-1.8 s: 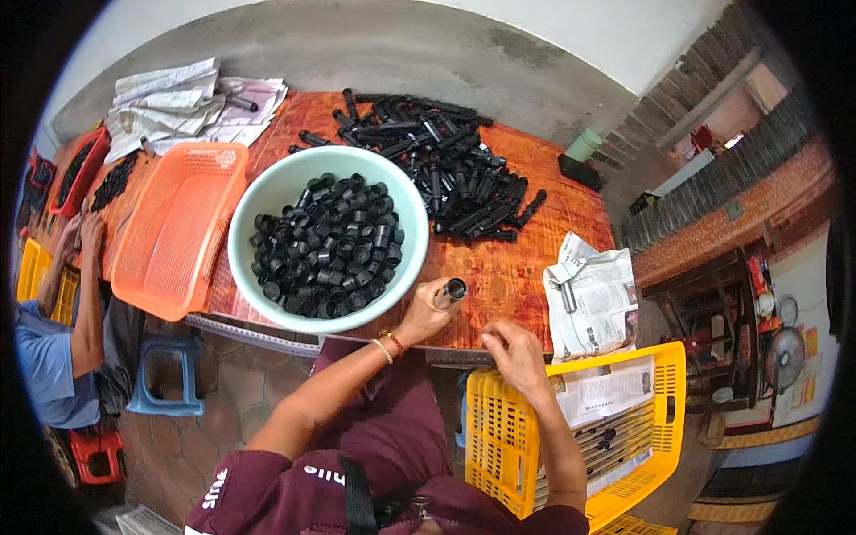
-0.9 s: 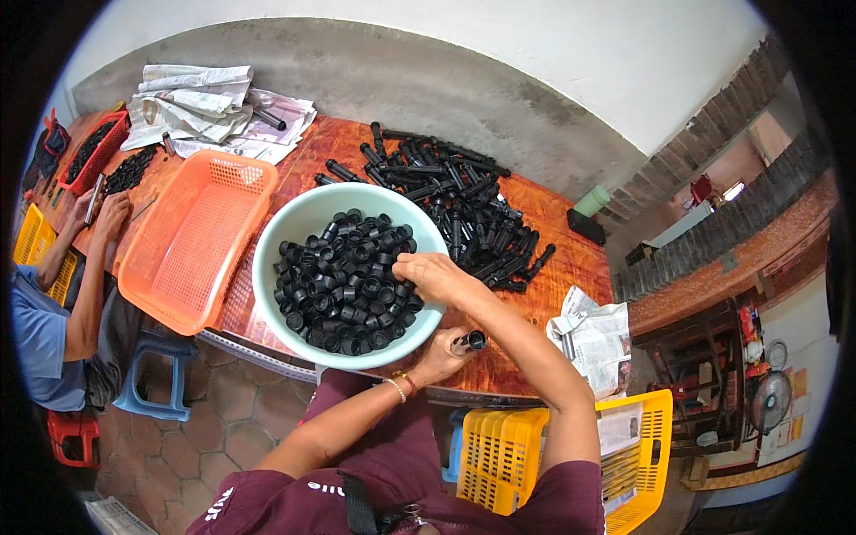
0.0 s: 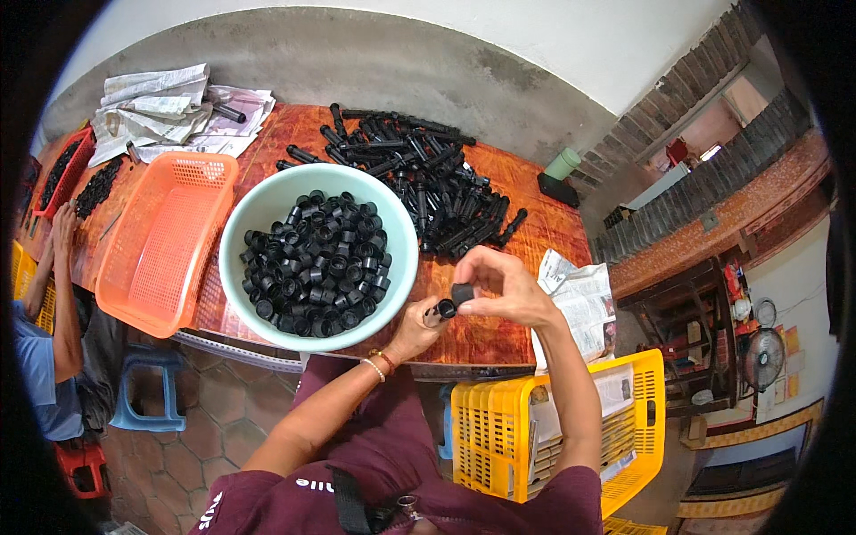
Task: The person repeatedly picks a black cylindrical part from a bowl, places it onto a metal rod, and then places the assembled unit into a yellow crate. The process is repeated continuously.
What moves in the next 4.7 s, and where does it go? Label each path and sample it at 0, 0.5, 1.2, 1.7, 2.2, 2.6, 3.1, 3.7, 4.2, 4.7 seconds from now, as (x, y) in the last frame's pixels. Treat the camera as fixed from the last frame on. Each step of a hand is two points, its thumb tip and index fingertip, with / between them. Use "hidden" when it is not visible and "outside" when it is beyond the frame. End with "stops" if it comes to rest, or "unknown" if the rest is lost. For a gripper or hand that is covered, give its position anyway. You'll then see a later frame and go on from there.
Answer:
shiny metal tube: (437, 313) (434, 316) (434, 317) (434, 315) (437, 328) (435, 327) (433, 326) (430, 326) (428, 328) hidden
black plastic cap: (463, 293) (449, 305) (447, 308) (448, 306) (454, 322) (452, 321) (450, 319) (447, 317) (445, 319) hidden
left hand: (449, 319)/(442, 313) (450, 319)/(447, 304) (454, 319)/(453, 301) (453, 317)/(442, 312) (451, 328)/(437, 326) (450, 332)/(447, 311) (447, 324)/(441, 304) (453, 329)/(445, 319) (450, 329)/(436, 325) (446, 354)/(449, 333)
right hand: (461, 311)/(457, 280) (451, 321)/(456, 303) (452, 322)/(444, 295) (442, 319)/(452, 297) (455, 287)/(454, 271) (401, 282)/(422, 298) (400, 280)/(418, 289) (448, 329)/(457, 307) (447, 327)/(454, 309) (386, 311)/(411, 317)

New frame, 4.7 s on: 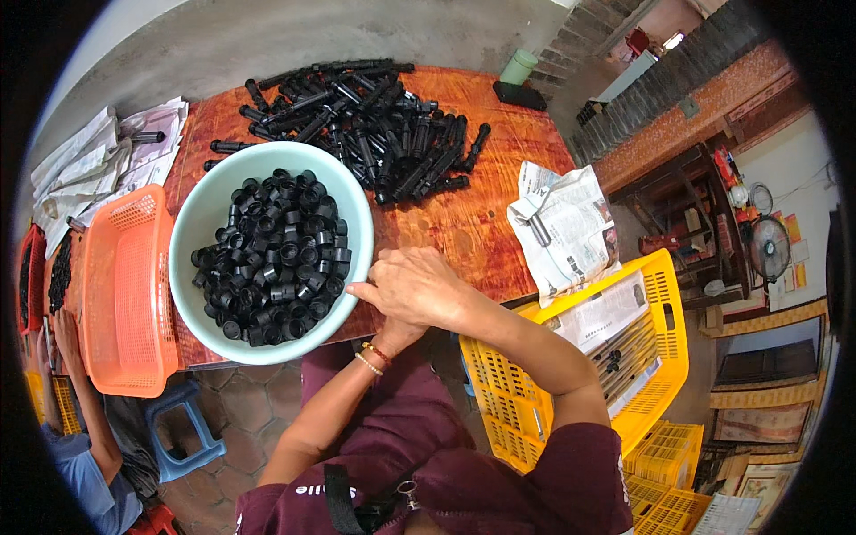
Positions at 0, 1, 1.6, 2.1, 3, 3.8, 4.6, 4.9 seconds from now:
shiny metal tube: hidden hidden hidden (424, 290) (435, 283) (443, 283) stops
black plastic cap: hidden hidden hidden (436, 285) (455, 270) (465, 272) stops
short metal socket tool: (540, 230) (540, 230) (540, 230) (539, 225) (494, 274) (467, 282) (450, 283) (451, 284)
left hand: (440, 306)/(437, 283) (441, 295)/(440, 274) (449, 301)/(448, 281) (456, 284)/(434, 296) stops
right hand: (354, 288)/(387, 282) (361, 287)/(378, 279) (359, 281)/(382, 277) (537, 234)/(553, 227) (508, 288)/(512, 263) (485, 293)/(479, 267) (481, 284)/(465, 275) (487, 281)/(464, 269)

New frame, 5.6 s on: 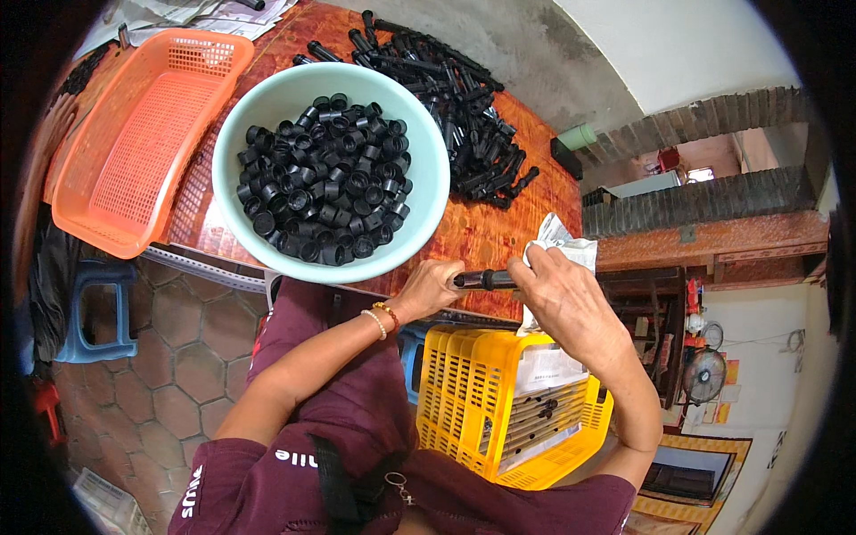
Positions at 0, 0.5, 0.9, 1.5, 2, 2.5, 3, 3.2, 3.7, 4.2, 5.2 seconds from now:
shiny metal tube: (465, 281) (463, 280) (461, 280) (461, 279) (460, 285) (464, 282) (463, 284) (462, 284) (459, 281) (451, 273) (193, 155)
black plastic cap: (488, 280) (484, 279) (483, 278) (482, 278) (480, 285) (485, 281) (484, 284) (484, 284) (480, 279) (470, 270) hidden
short metal socket tool: (510, 278) (516, 277) (523, 275) (523, 275) (515, 285) (507, 279) (504, 279) (505, 279) (511, 279) (570, 277) (534, 264)
left hand: (468, 285)/(449, 281) (467, 287)/(447, 280) (467, 287)/(447, 282) (467, 287)/(448, 281) (463, 289)/(447, 283) (468, 287)/(449, 281) (468, 288)/(448, 281) (466, 287)/(449, 281) (465, 286)/(449, 280) (464, 282)/(448, 275) (214, 174)/(212, 162)
right hand: (537, 288)/(529, 276) (533, 288)/(525, 263) (528, 291)/(525, 264) (529, 289)/(528, 260) (538, 293)/(529, 273) (532, 289)/(526, 272) (530, 292)/(524, 276) (528, 290)/(527, 278) (506, 288)/(528, 280) (562, 279)/(563, 275) (526, 274)/(544, 262)

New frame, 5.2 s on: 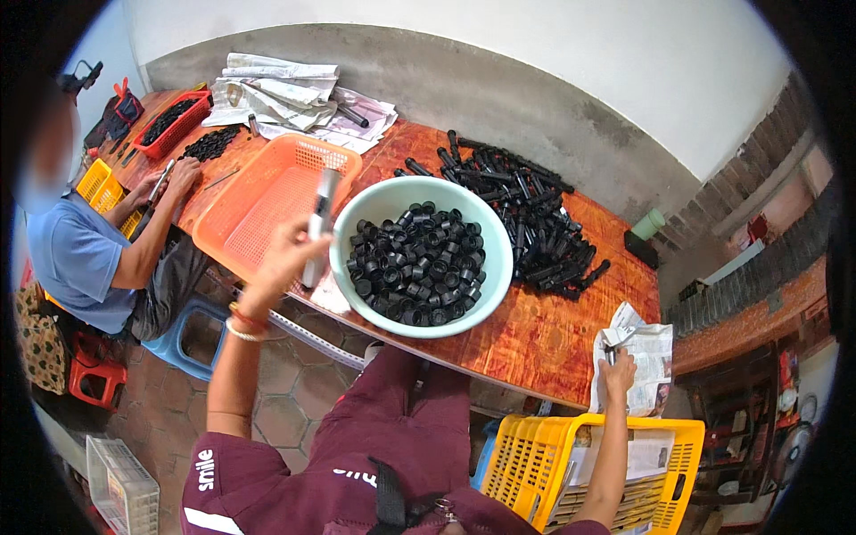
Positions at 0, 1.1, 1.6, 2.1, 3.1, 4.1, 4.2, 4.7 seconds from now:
shiny metal tube: hidden hidden (590, 467) (482, 389) (478, 366) (511, 335) stops
black plastic rod insert: hidden hidden hidden hidden (537, 369) (549, 412) (530, 426) (522, 414)
left hand: (333, 239)/(332, 233) (384, 312)/(389, 301) (471, 400)/(472, 397) (492, 367)/(504, 388) (491, 359)/(496, 363) (523, 327)/(519, 335) (531, 316)/(529, 327) (525, 314)/(526, 326)
right hand: (603, 364)/(621, 351) (586, 484)/(586, 489) (577, 481)/(591, 469) (538, 374)/(544, 346) (555, 374)/(555, 359) (564, 394)/(543, 392) (538, 409)/(519, 410) (525, 405)/(509, 411)

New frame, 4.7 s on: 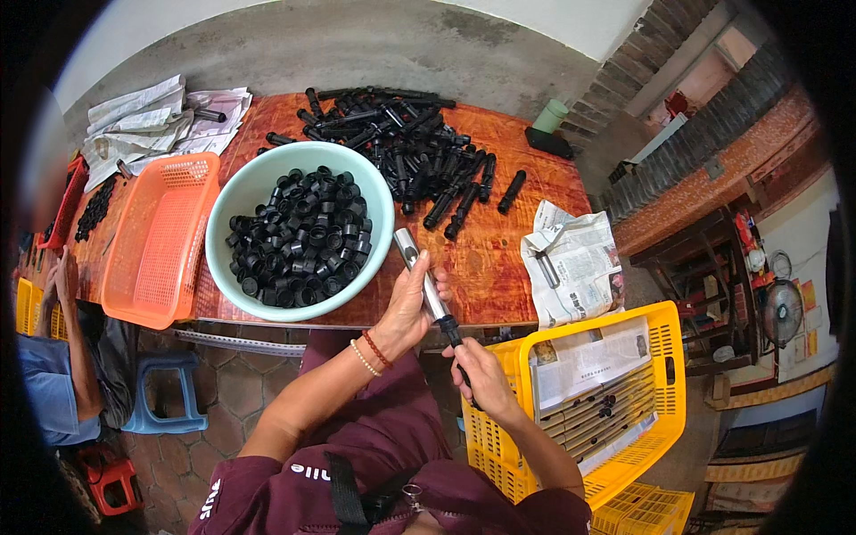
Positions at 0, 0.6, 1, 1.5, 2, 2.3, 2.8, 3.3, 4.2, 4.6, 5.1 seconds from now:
shiny metal tube: (420, 274) (438, 292) (434, 298) (430, 300) (418, 275) (394, 282) (382, 281) (364, 256) (403, 293) (395, 281) (433, 272)
black plastic rod insert: (460, 358) (467, 377) (460, 381) (450, 376) (454, 344) (443, 349) (446, 344) (443, 324) (442, 340) (432, 327) (442, 264)
left hand: (424, 252)/(431, 264) (452, 277)/(454, 284) (448, 282)/(446, 289) (444, 287)/(443, 293) (423, 272)/(430, 274) (404, 254)/(406, 280) (394, 254)/(383, 282) (370, 219)/(358, 252) (419, 267)/(403, 295) (417, 262)/(403, 287) (449, 272)/(437, 273)
right hand: (459, 349)/(446, 358) (459, 346)/(446, 357) (456, 353)/(441, 362) (453, 355)/(441, 365) (444, 350)/(459, 327) (437, 360)/(453, 356) (447, 355)/(463, 333) (506, 369)/(521, 273) (491, 321)/(479, 316) (473, 328)/(466, 329) (492, 266)/(487, 267)

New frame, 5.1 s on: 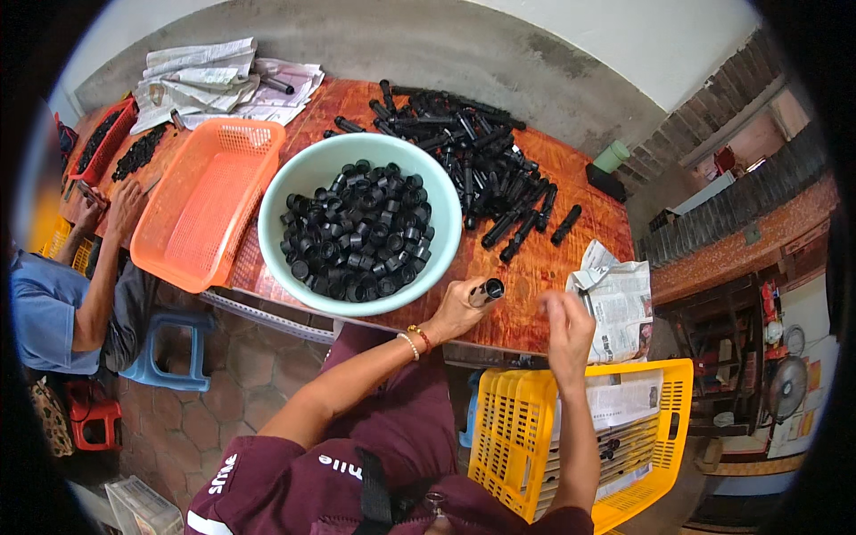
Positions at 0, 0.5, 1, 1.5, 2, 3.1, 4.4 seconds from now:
shiny metal tube: (484, 292) (485, 295) (486, 299) (483, 298) (481, 298) hidden (477, 309)
black plastic cap: hidden hidden (420, 231) (500, 288) (496, 287) hidden (490, 292)
left hand: (500, 295)/(488, 294) (491, 307)/(493, 284) (496, 307)/(495, 291) (494, 303)/(490, 294) (500, 302)/(489, 296) (508, 337)/(508, 308) (488, 319)/(479, 305)
right hand: (548, 300)/(542, 299) (395, 243)/(389, 238) (432, 240)/(415, 219) (502, 303)/(511, 291) (497, 299)/(508, 275) (448, 283)/(470, 293) (521, 249)/(501, 244)

